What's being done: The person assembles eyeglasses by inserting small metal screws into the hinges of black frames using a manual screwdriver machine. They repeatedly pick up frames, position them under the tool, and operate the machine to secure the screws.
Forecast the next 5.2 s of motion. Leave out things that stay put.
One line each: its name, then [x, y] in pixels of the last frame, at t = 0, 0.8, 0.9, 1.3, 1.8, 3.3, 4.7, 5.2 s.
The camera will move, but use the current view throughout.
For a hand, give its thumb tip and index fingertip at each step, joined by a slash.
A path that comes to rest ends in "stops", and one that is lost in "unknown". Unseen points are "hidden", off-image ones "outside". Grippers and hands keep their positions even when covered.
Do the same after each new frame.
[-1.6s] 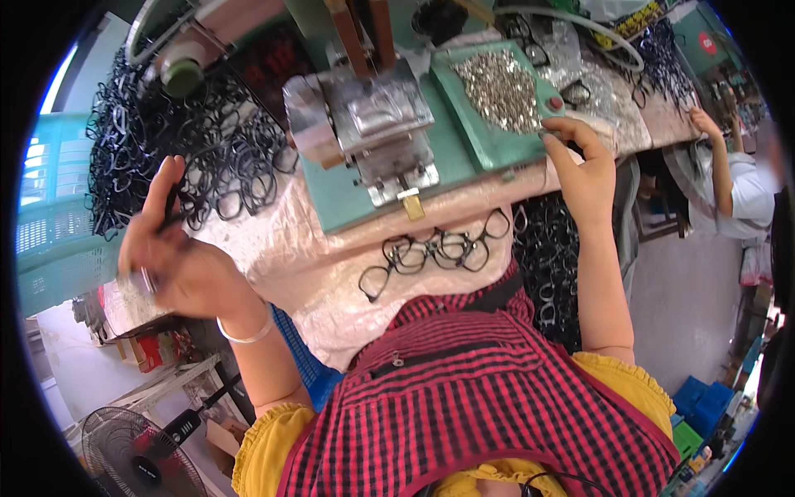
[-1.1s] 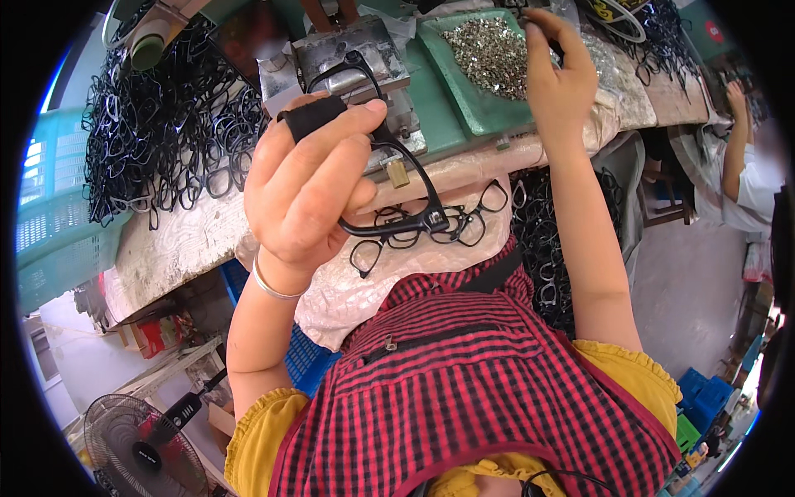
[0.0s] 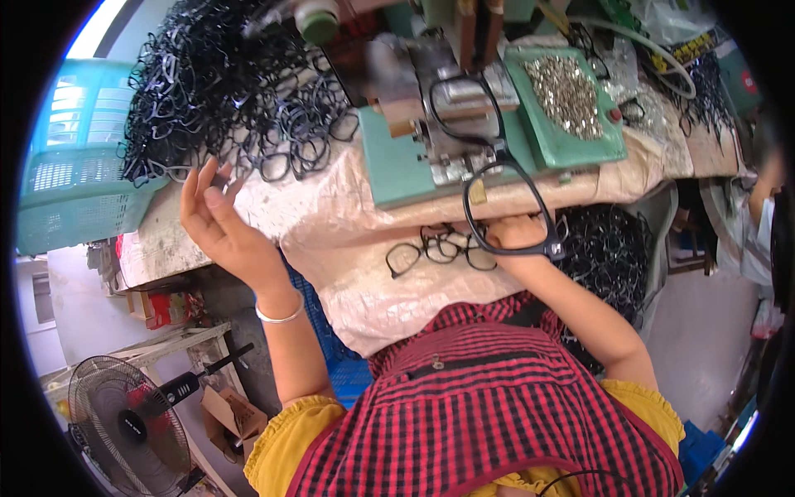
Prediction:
black eyeglass frame: hidden [245, 157] [216, 147] [472, 152] [486, 159] [471, 170] hidden hidden
black eyeglass frame: hidden hidden hidden hidden hidden [263, 145] [489, 156] [489, 156]
left hand: [215, 190]/[203, 169] [166, 157]/[210, 139] [126, 111]/[204, 95] [544, 261]/[478, 215] [544, 285]/[516, 226] [239, 135]/[248, 123] [282, 59]/[221, 46] [323, 122]/[311, 118]
right hand: [492, 237]/[494, 231] [486, 70]/[507, 38] [478, 68]/[498, 28] [531, 77]/[538, 32] [567, 114]/[574, 108] [482, 71]/[502, 28] [572, 94]/[574, 87] [579, 107]/[578, 96]

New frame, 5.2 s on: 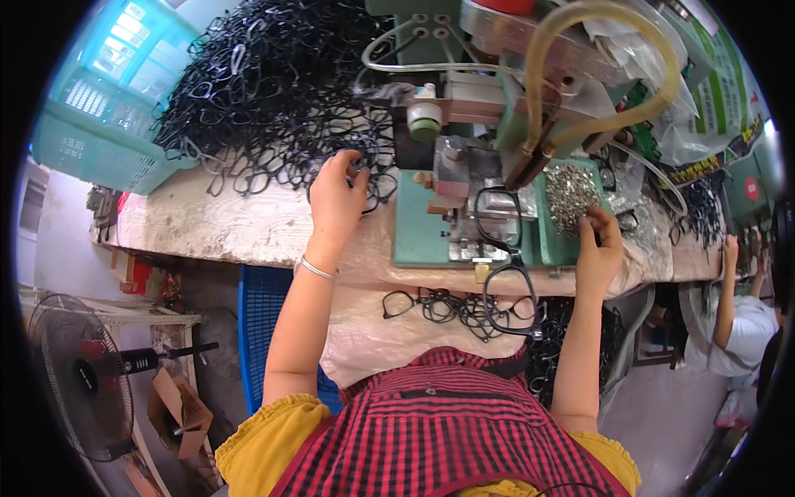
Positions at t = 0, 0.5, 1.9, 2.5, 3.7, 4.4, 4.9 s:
black eyeglass frame: [358, 168] [326, 177] [506, 259] [506, 259] hidden hidden hidden
left hand: [369, 170]/[359, 162] [313, 162]/[323, 158] [332, 157]/[344, 147] [320, 166]/[327, 154] [502, 272]/[516, 261] [316, 210]/[317, 208] [274, 138]/[284, 119]
right hand: [584, 217]/[586, 208] [525, 183]/[543, 155] [574, 184]/[574, 177] [590, 249]/[592, 239] [581, 232]/[592, 216] [567, 182]/[569, 176] [590, 245]/[594, 235]

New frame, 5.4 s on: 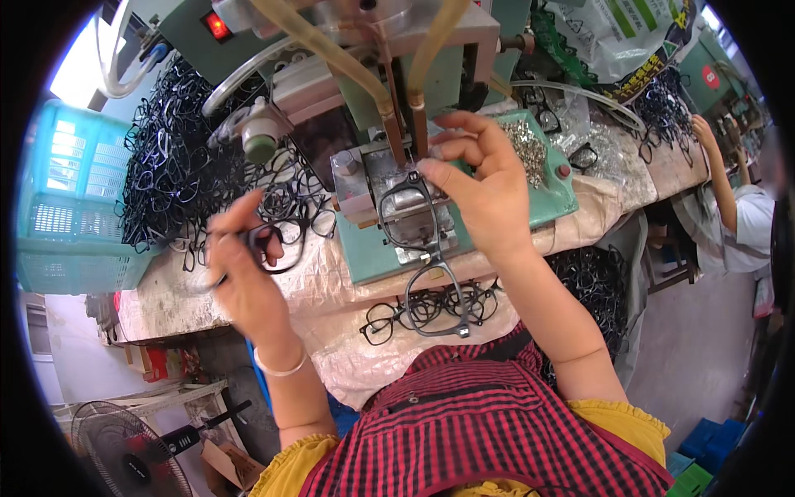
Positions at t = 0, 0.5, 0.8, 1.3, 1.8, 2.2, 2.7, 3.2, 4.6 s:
black eyeglass frame: [248, 255] [426, 254] [422, 258] [422, 264] [422, 264] [422, 264] [422, 264] hidden hidden
black eyeglass frame: hidden hidden hidden hidden [255, 248] [291, 230] [194, 203] [431, 253] [429, 251]
left hand: [232, 242]/[263, 201] [428, 268]/[450, 245] [433, 264]/[455, 243] [311, 262]/[309, 252] [233, 241]/[242, 228] [289, 213]/[288, 209] [156, 199]/[201, 162] [427, 219]/[445, 243] [246, 192]/[253, 193]
right hand: [428, 169]/[442, 126] [498, 151]/[499, 117] [535, 195]/[541, 175] [519, 155]/[518, 149] [569, 206]/[569, 198] [436, 162]/[452, 123] [408, 179]/[427, 118] [545, 167]/[548, 148] [465, 163]/[462, 147]

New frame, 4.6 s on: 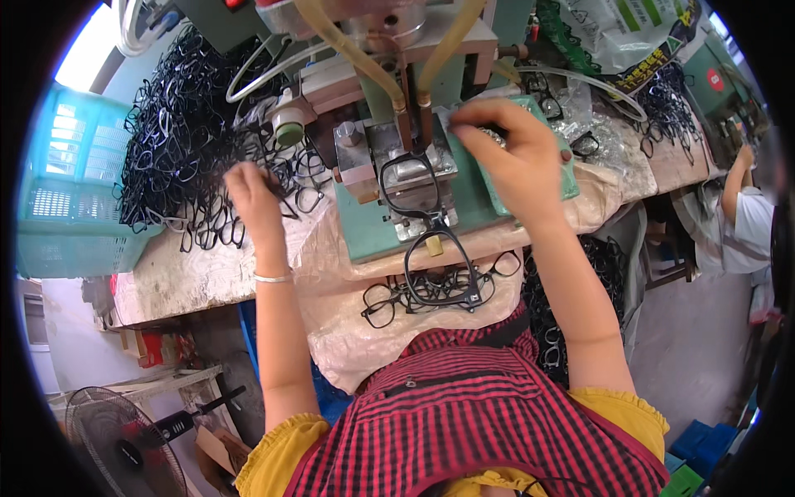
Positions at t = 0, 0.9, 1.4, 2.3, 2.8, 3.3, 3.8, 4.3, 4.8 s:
black eyeglass frame: [271, 196] [431, 225] [433, 225] [433, 225] [433, 225] hidden hidden hidden hidden
black eyeglass frame: hidden hidden hidden [232, 175] [263, 193] [230, 211] [367, 236] [435, 226] [437, 234]
left hand: [247, 167]/[254, 169] [432, 245]/[440, 227] [385, 295]/[377, 267] [222, 176]/[231, 176] [234, 198]/[240, 191] [225, 212]/[229, 186] [382, 226]/[386, 217] [433, 245]/[437, 230] [258, 255]/[248, 236]
right hand: [469, 140]/[467, 125] [535, 137]/[541, 110] [516, 144]/[519, 138] [543, 175]/[549, 161] [446, 137]/[442, 120] [418, 148]/[439, 124] [477, 165]/[474, 131] [527, 172]/[525, 163] [527, 181]/[528, 170]

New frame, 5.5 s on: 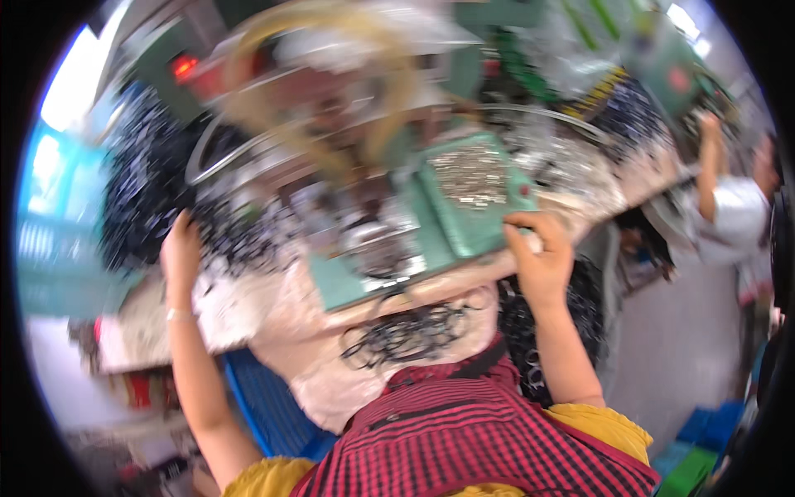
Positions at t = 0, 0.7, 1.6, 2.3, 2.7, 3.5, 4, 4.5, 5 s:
black eyeglass frame: hidden [163, 277] [396, 285] [396, 285] [396, 285] hidden hidden hidden hidden
black eyeglass frame: hidden hidden hidden [195, 280] [254, 269] [397, 281] stops
black eyeglass frame: hidden hidden hidden hidden hidden hidden hidden [187, 279] [239, 254]
left hand: [191, 222]/[187, 215] [142, 301]/[140, 277] [313, 330]/[299, 315] [196, 267]/[202, 260] [240, 261]/[244, 254] [397, 295]/[396, 283] [338, 326]/[321, 303] [188, 282]/[186, 263] [220, 239]/[232, 231]
right hand: [508, 230]/[509, 221] [383, 204]/[393, 163] [492, 212]/[494, 208] [531, 231]/[530, 222] [395, 194]/[399, 164] [498, 188]/[499, 171] [488, 199]/[489, 194] [523, 214]/[526, 203] [407, 183]/[405, 170]

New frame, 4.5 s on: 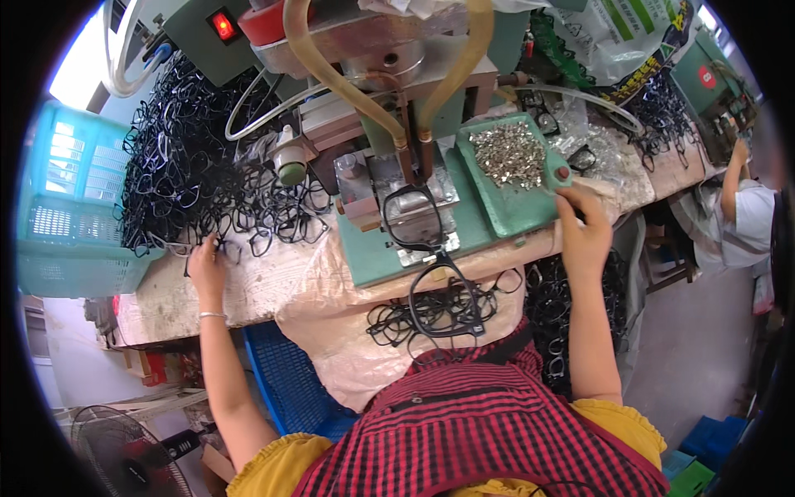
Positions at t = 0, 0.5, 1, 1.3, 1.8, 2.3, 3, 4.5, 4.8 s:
black eyeglass frame: [214, 251] [271, 225] [222, 177] [425, 254] [430, 262] [436, 254] [436, 254] hidden hidden
black eyeglass frame: hidden hidden hidden hidden hidden hidden [260, 221] [440, 256] [440, 256]
left hand: [214, 254]/[214, 235] [251, 210]/[264, 202] [212, 214]/[219, 180] [425, 268]/[430, 258] [444, 271]/[448, 256] [229, 232]/[223, 213] [242, 207]/[247, 193] [323, 272]/[321, 255] [269, 265]/[278, 263]
right hand: [561, 200]/[564, 189] [451, 158]/[449, 145] [424, 183]/[434, 133] [529, 195]/[521, 178] [521, 193]/[525, 186] [520, 174]/[518, 163] [473, 175]/[471, 159] [536, 192]/[540, 190] [519, 166]/[518, 157]

